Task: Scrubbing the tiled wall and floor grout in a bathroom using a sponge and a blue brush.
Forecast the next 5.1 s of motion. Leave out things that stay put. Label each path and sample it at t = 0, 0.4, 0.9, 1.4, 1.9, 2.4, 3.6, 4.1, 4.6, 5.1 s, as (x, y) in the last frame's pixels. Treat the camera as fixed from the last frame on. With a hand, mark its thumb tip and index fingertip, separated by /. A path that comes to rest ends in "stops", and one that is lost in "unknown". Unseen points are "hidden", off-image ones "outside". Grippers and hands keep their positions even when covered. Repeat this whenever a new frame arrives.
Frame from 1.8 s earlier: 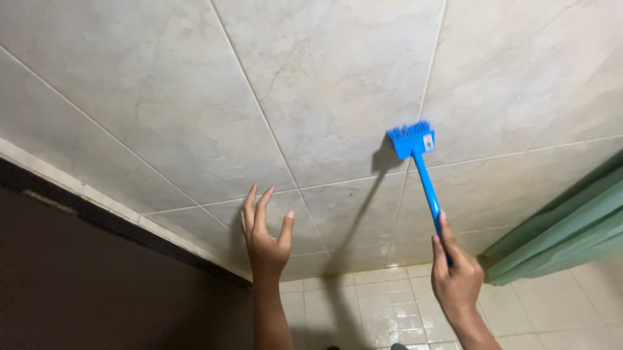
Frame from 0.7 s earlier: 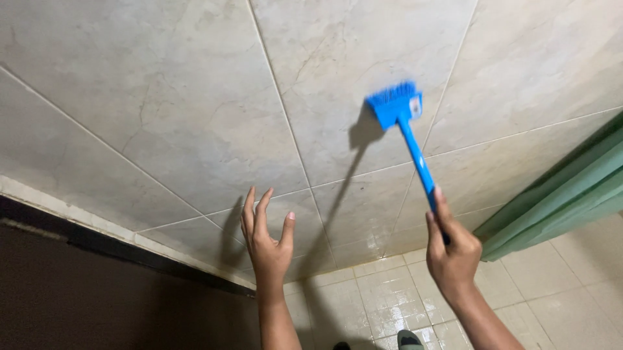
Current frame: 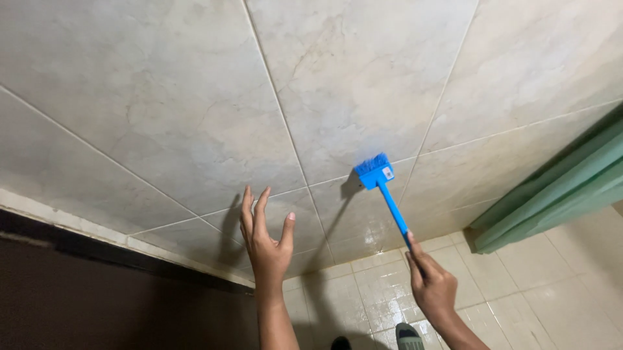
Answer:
blue long-handled scrub brush: (391, 203) (386, 153) (376, 161) (366, 189) (347, 157) (346, 194) (338, 196) (332, 141) (345, 196) (412, 115)
left hand: (292, 215)/(268, 189) (293, 217)/(266, 191) (294, 221)/(266, 194) (294, 224)/(266, 198) (290, 226)/(260, 201) (289, 224)/(260, 201) (285, 227)/(256, 204) (284, 230)/(254, 206) (285, 230)/(258, 206) (289, 235)/(262, 211)
right hand: (409, 255)/(411, 233) (402, 218)/(411, 194) (395, 228)/(401, 204) (382, 248)/(388, 223) (370, 221)/(374, 195) (365, 246)/(365, 222) (359, 253)/(357, 227) (353, 217)/(355, 187) (366, 250)/(366, 224) (412, 187)/(429, 159)

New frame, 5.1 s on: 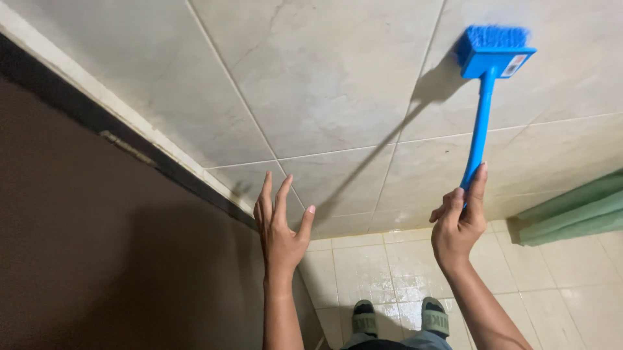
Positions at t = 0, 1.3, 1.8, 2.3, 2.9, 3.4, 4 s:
blue long-handled scrub brush: (483, 110) (479, 160) (443, 208) (482, 189) (500, 199) (513, 201) (567, 191)
left hand: (312, 208)/(290, 177) (363, 212)/(350, 179) (404, 215)/(397, 181) (434, 214)/(430, 179) (447, 220)/(446, 188) (463, 200)/(466, 167) (464, 201)/(470, 171)
right hand: (456, 190)/(486, 165) (480, 228)/(498, 207) (445, 257)/(453, 238) (483, 242)/(497, 225) (499, 248)/(512, 231) (510, 250)/(523, 233) (561, 249)/(580, 232)

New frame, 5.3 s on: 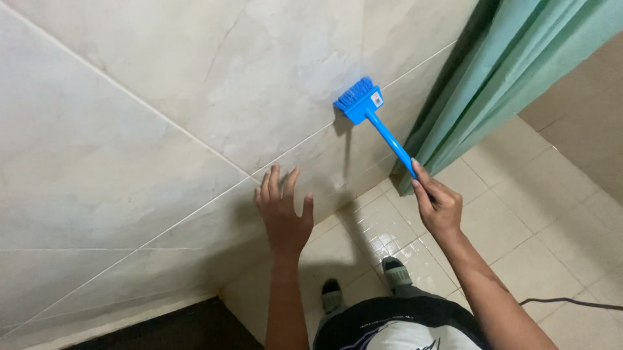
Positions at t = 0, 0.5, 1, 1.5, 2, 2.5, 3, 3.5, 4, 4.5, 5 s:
blue long-handled scrub brush: (384, 131) (383, 152) (382, 124) (392, 149) (435, 106) (460, 82) (442, 92) (441, 86) (442, 129) (434, 131) (431, 141)
left hand: (310, 195)/(296, 171) (323, 179)/(306, 154) (330, 181)/(316, 151) (340, 178)/(328, 146) (345, 178)/(332, 149) (361, 192)/(351, 164) (379, 177)/(379, 154) (371, 171)/(372, 147) (368, 172)/(369, 151) (364, 187)/(365, 169) (364, 191)/(364, 173)
right hand: (415, 181)/(416, 162) (409, 193)/(408, 175) (410, 177)/(412, 156) (410, 188)/(411, 170) (447, 149)/(455, 130) (468, 131)/(477, 114) (450, 136)/(457, 121) (448, 133)/(456, 117) (439, 146)/(447, 131) (440, 162)/(447, 147) (442, 170)/(446, 155)

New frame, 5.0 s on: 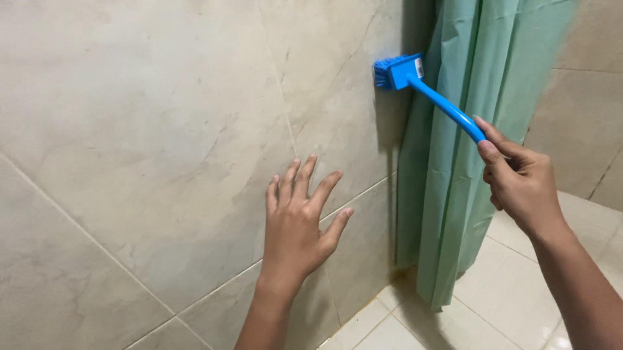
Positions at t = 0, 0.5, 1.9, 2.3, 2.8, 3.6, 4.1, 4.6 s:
blue long-handled scrub brush: (440, 102) (448, 107) (401, 104) (385, 105) (394, 103) (407, 101) (411, 190) (410, 232)
left hand: (348, 211)/(339, 174) (341, 202)/(330, 162) (298, 177)/(282, 125) (303, 167)/(289, 123) (285, 174)/(270, 130) (303, 190)/(296, 151) (348, 284)/(351, 256) (328, 295)/(339, 263)
right hand: (483, 142)/(477, 122) (490, 155)/(484, 132) (440, 164)/(437, 141) (435, 168)/(428, 142) unknown

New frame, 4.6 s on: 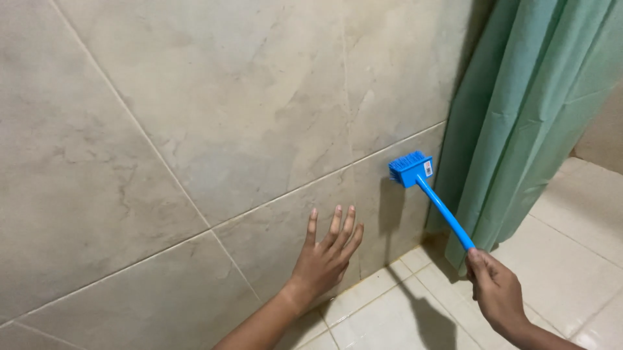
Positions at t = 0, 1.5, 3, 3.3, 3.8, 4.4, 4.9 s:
blue long-handled scrub brush: (436, 201) (433, 207) (428, 191) (427, 208) (421, 193) (420, 209) (417, 210)
left hand: (342, 253)/(357, 222) (345, 247)/(353, 214) (343, 243)/(354, 212) (341, 241)/(352, 210) stops
right hand: (473, 250)/(467, 273) (465, 248)/(468, 268) (459, 235)/(460, 257) (458, 248)/(460, 260) (454, 235)/(458, 258) (452, 250)/(456, 264) (447, 250)/(454, 271)

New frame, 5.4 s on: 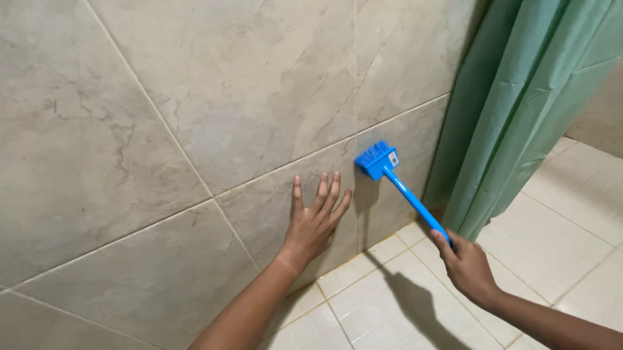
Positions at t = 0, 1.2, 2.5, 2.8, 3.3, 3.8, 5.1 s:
blue long-handled scrub brush: (406, 192) (389, 197) (377, 203) (393, 239) (430, 260) (434, 246) (406, 260)
left hand: (331, 221)/(347, 188) (321, 215)/(334, 183) (320, 215)/(333, 184) (349, 242)/(357, 215) (355, 302)/(381, 280) (339, 301)/(366, 282) (329, 291)/(356, 270)
right hand: (434, 234)/(439, 252) (417, 237)/(421, 255) (407, 247)/(412, 267) (432, 273)/(441, 295) (450, 281)/(459, 278) (458, 265)/(465, 265) (427, 279)/(436, 282)

